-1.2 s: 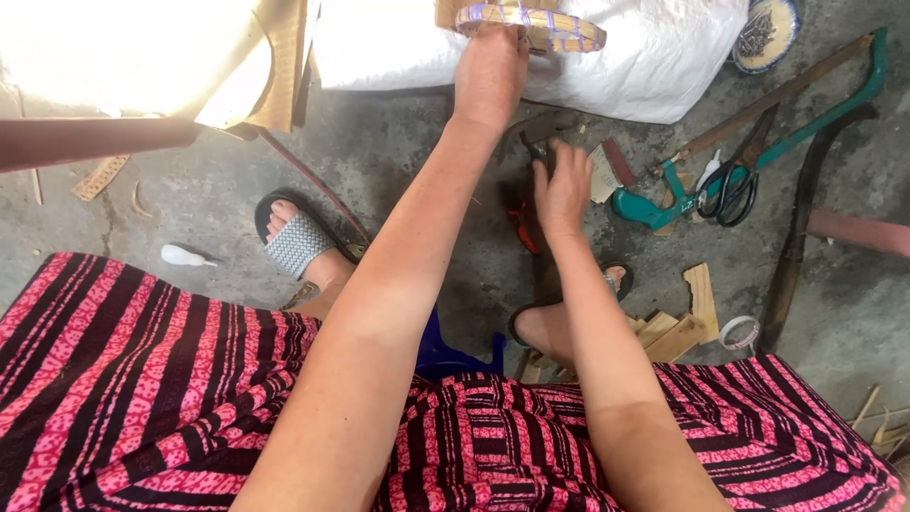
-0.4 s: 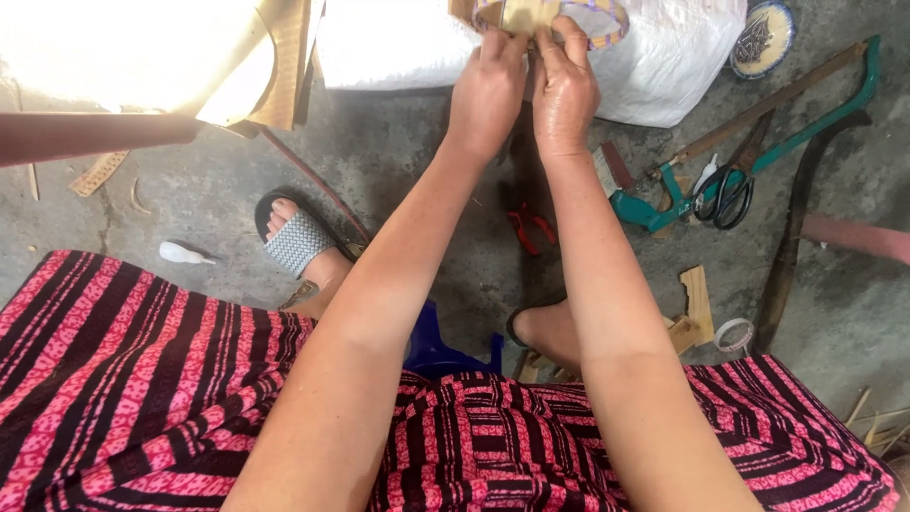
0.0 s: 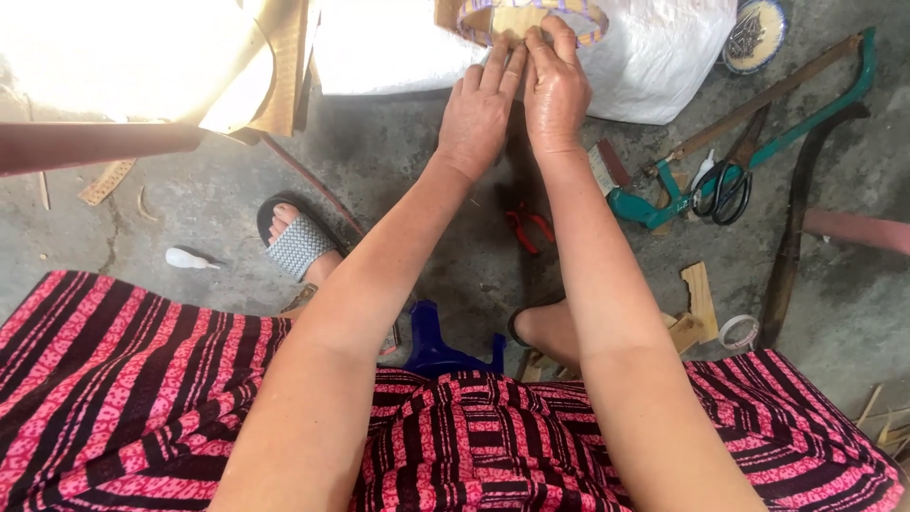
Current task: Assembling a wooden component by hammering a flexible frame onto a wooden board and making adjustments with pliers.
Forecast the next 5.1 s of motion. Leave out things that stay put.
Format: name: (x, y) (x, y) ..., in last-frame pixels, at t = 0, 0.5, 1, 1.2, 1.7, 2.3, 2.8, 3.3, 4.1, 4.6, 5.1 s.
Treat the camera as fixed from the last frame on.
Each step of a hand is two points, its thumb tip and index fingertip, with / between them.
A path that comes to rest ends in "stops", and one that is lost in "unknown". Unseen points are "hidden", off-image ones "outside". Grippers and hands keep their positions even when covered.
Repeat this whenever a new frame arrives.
purple-wrapped bamboo hoop with wooden board: (529, 20) (532, 15) (535, 15) (533, 13) (533, 7) stops
claw hammer: hidden hidden (551, 194) (551, 194) (574, 157) (567, 85) (555, 76) (563, 71) (587, 122) (578, 129) (583, 120)
left hand: (497, 87)/(519, 46) (520, 80)/(533, 35) (516, 84)/(533, 33) (513, 86)/(532, 35) (511, 82)/(531, 31) (519, 75)/(531, 33) (521, 82)/(533, 33) (521, 80)/(534, 33) (511, 84)/(534, 34) (497, 89)/(529, 31) (502, 87)/(535, 35)
right hand: (527, 49)/(527, 31) (544, 59)/(558, 4) (584, 83)/(573, 48) (553, 158)/(569, 140) (571, 172)/(580, 155) (554, 101)/(587, 65) (544, 95)/(584, 61) (548, 95)/(588, 59) (571, 132)/(598, 103) (562, 143)/(594, 113) (567, 132)/(587, 114)

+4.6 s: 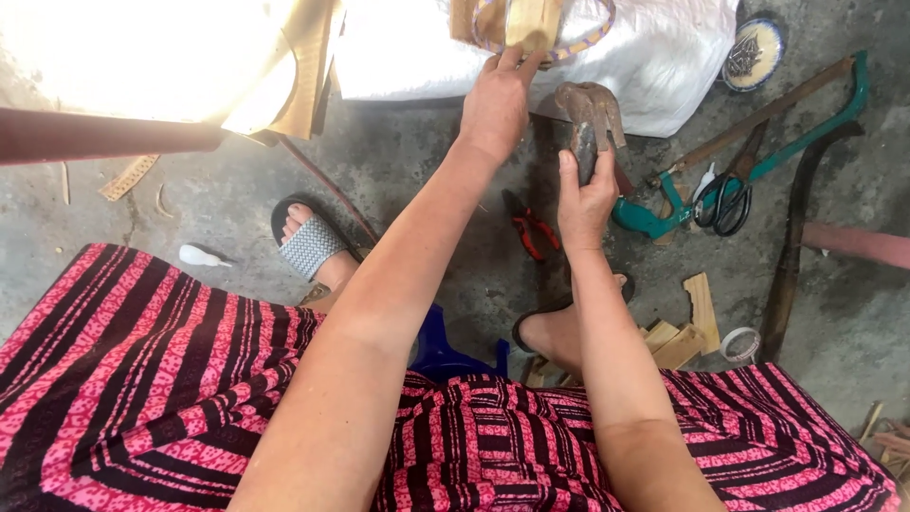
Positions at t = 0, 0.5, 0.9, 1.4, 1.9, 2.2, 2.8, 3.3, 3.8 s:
purple-wrapped bamboo hoop with wooden board: (537, 23) (539, 23) (542, 25) (544, 26) (545, 26) (542, 26) (553, 27) (554, 32) (550, 22)
claw hammer: (586, 141) (591, 131) (574, 116) (563, 99) (571, 105) (568, 108) (566, 103) (564, 117) (528, 203)
left hand: (505, 104)/(538, 50) (511, 102)/(543, 54) (515, 109)/(543, 61) (517, 110)/(543, 68) (516, 110)/(547, 64) (502, 96)/(527, 74) (529, 36)/(495, 26) (500, 7)/outside outside
right hand: (568, 154)/(599, 127) (574, 144)/(593, 128) (560, 131)/(581, 111) (548, 113)/(582, 86) (557, 120)/(589, 91) (552, 121)/(583, 94) (551, 118)/(578, 90) (547, 131)/(578, 102) (513, 198)/(531, 184)

